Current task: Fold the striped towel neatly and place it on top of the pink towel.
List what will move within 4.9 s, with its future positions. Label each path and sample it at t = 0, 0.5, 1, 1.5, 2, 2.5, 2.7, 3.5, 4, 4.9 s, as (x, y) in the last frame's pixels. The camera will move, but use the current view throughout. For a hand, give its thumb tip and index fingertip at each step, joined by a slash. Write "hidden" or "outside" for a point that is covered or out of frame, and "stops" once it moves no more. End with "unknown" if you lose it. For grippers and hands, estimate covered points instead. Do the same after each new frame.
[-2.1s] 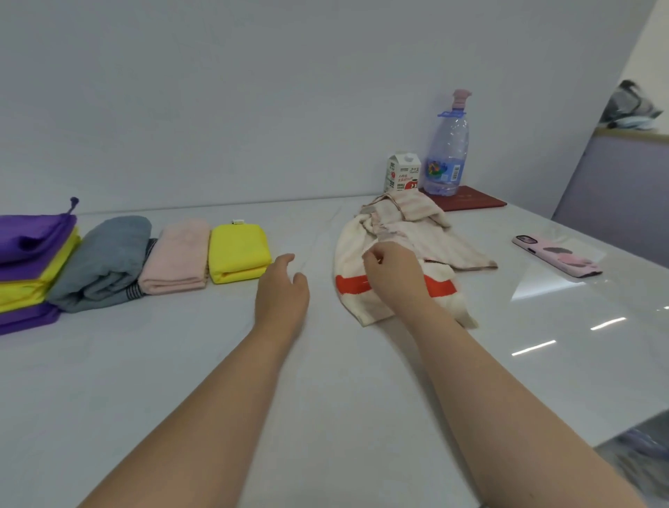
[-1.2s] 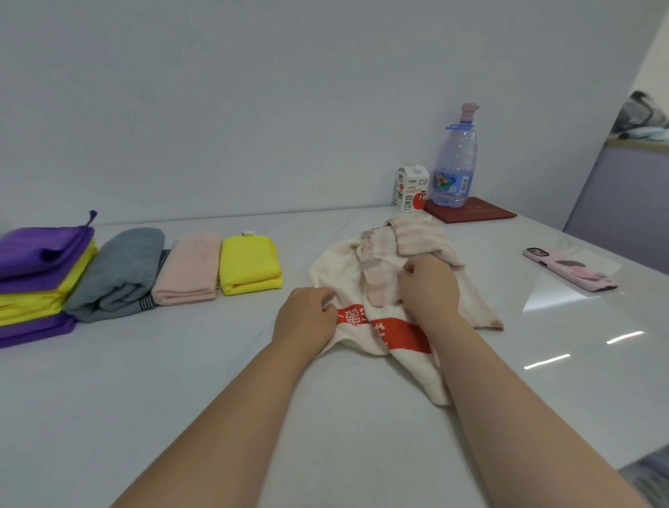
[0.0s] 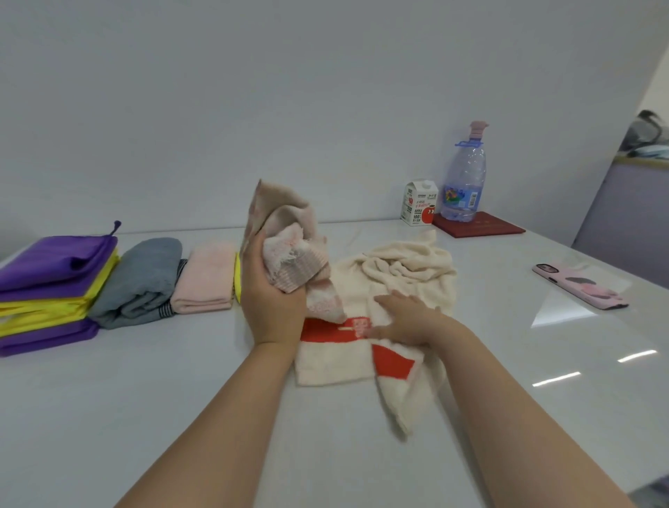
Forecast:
pink and white striped towel: (291, 246) (329, 296) (329, 298) (329, 297) (348, 298) (357, 307) (372, 302) (370, 290) (373, 305) (376, 282)
cream towel with red band: (387, 314) (438, 291) (455, 265) (510, 277) (528, 285) stops
left hand: (296, 264)/(266, 227) (322, 293)/(313, 260) (338, 285)/(331, 274) (337, 288)/(329, 272) (351, 303)/(344, 261) (319, 297)/(321, 316) (326, 300)/(320, 312) (356, 310)/(348, 317) (338, 254)/(329, 283) (340, 210)/(330, 168)
right hand: (364, 331)/(378, 299) (359, 290)/(369, 262) (414, 265)/(412, 250) (431, 270)/(445, 262) (403, 269)/(401, 265) (380, 320)/(378, 308) (436, 287)/(423, 276) (438, 293)/(431, 268) (425, 247)/(424, 251) (388, 217)/(403, 189)

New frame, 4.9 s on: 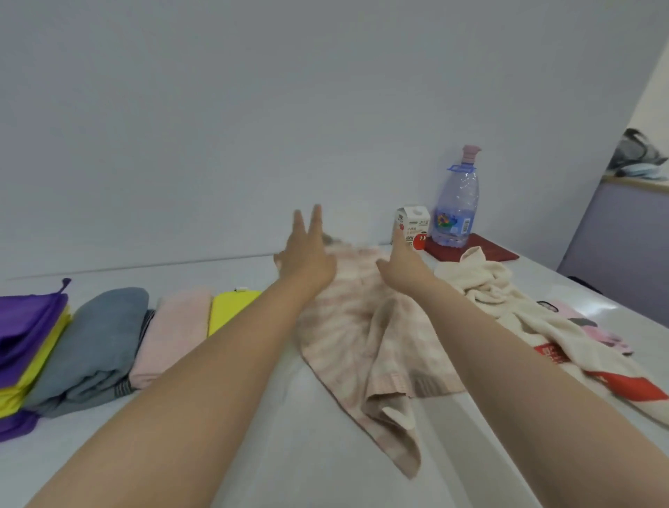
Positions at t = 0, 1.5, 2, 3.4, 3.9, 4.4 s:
pink and white striped towel: (368, 335) (381, 362) (348, 357) (392, 490) (390, 490) (383, 501)
left hand: (327, 256)/(316, 208) (339, 345)/(336, 348) (325, 391)/(311, 378) (356, 354)/(352, 357) (316, 350)/(324, 338) (339, 370)/(333, 372)
right hand: (380, 261)/(396, 227) (409, 313)/(403, 306) (382, 374)/(378, 363) (396, 334)/(412, 343) (396, 383)/(406, 372) (379, 404)/(386, 383)

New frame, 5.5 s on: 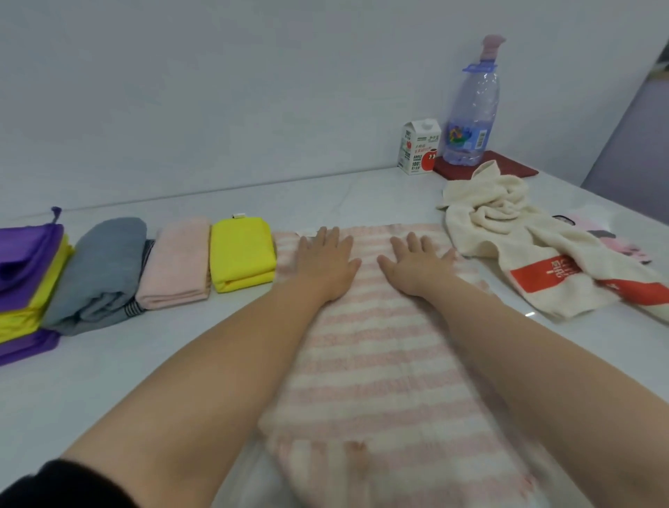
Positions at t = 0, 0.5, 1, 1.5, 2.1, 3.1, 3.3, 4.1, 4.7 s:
pink and white striped towel: (382, 351) (388, 329) (366, 306) (366, 306) (366, 306) (366, 306) (366, 306) (366, 306) (350, 303)
folded yellow cloth with white tag: (243, 252) (243, 252) (227, 252) (226, 246) (105, 211) outside outside outside outside
left hand: (357, 257)/(349, 233) (288, 256)/(277, 234) (220, 246)/(212, 232) (205, 257)/(197, 242) (110, 208)/(124, 212) outside outside/(2, 248) (116, 250)/(133, 227) (211, 277)/(206, 249)
right hand: (382, 255)/(395, 236) (305, 269)/(315, 245) (252, 242)/(263, 248) (231, 241)/(258, 236) (149, 201)/(158, 188) (7, 257)/(12, 234) (14, 265)/(28, 249) (188, 242)/(204, 227) (244, 266)/(261, 244)

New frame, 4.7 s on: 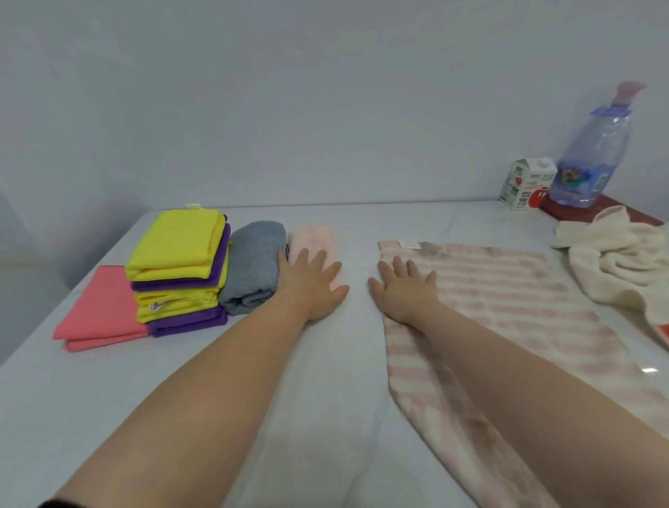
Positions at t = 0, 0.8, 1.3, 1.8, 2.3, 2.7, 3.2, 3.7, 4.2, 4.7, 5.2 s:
pink and white striped towel: (497, 330) (453, 329) (428, 306) (423, 301) (439, 308) (442, 312) (432, 312) (433, 318) (415, 304) (409, 307) (422, 303)
left hand: (347, 283)/(338, 258) (351, 256)/(342, 243) (380, 268)/(369, 245) (385, 263)/(373, 249) (416, 323)/(417, 322) (428, 354)/(406, 389) (417, 342)/(403, 306) (411, 304)/(399, 271) (376, 238)/(373, 226) (339, 231)/(339, 226) (338, 226)/(345, 227)
right hand: (372, 278)/(382, 259) (392, 254)/(391, 237) (407, 258)/(412, 243) (407, 257)/(412, 239) (439, 313)/(439, 296) (440, 313)/(441, 293) (433, 323)/(441, 294) (430, 304)/(438, 283) (418, 243)/(417, 234) (435, 228)/(431, 223) (470, 222)/(464, 224)

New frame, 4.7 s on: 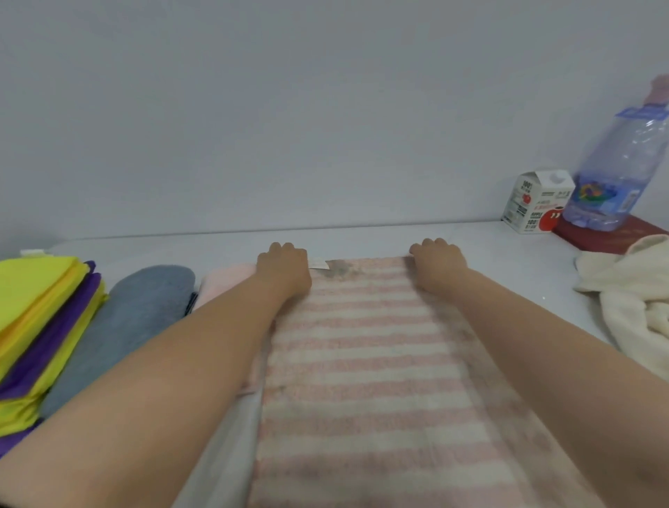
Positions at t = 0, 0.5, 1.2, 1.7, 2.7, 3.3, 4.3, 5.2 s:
pink and white striped towel: (382, 388) (395, 387) (386, 350) (402, 350) (412, 399) (428, 450) (415, 422) (400, 504)
left hand: (295, 269)/(299, 260) (292, 264)/(302, 265) (308, 218)/(310, 218) (296, 257)/(308, 251) (255, 443)/(262, 435) (363, 400)/(372, 370) (365, 375)/(342, 329) (342, 384)/(371, 366)
right hand: (421, 263)/(417, 255) (466, 257)/(459, 261) (454, 216)/(451, 219) (531, 267)/(515, 264) (588, 438)/(576, 420) (490, 396)/(485, 378) (500, 349)/(513, 314) (457, 333)/(417, 325)

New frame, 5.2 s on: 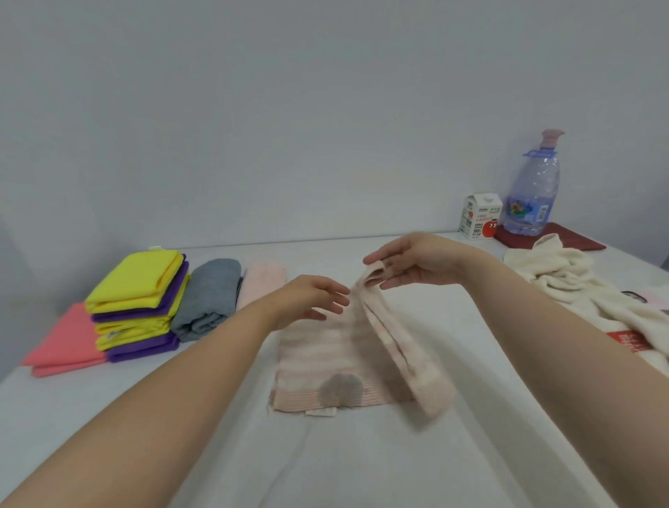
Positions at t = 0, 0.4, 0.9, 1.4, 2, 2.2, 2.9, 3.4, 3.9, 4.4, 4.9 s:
pink and white striped towel: (361, 351) (335, 331) (328, 261) (365, 288) (367, 313) (372, 302) (377, 330) (376, 337) (372, 340) (378, 354) (381, 355)
left hand: (333, 301)/(348, 295) (344, 277)/(345, 273) (321, 204)/(306, 214) (324, 182)/(321, 188) (324, 239)/(332, 243) (327, 240)/(334, 242) (335, 345)/(335, 343) (347, 357)/(339, 362) (356, 322)/(350, 342) (372, 336)/(369, 311) (362, 338)/(350, 310)
right hand: (387, 270)/(366, 266) (344, 218)/(348, 228) (383, 134)/(386, 152) (408, 128)/(419, 141) (408, 238)/(408, 243) (417, 236)/(414, 239) (438, 322)/(431, 318) (438, 326)/(431, 331) (433, 325)/(427, 323) (387, 323)/(382, 305) (409, 321)/(422, 303)

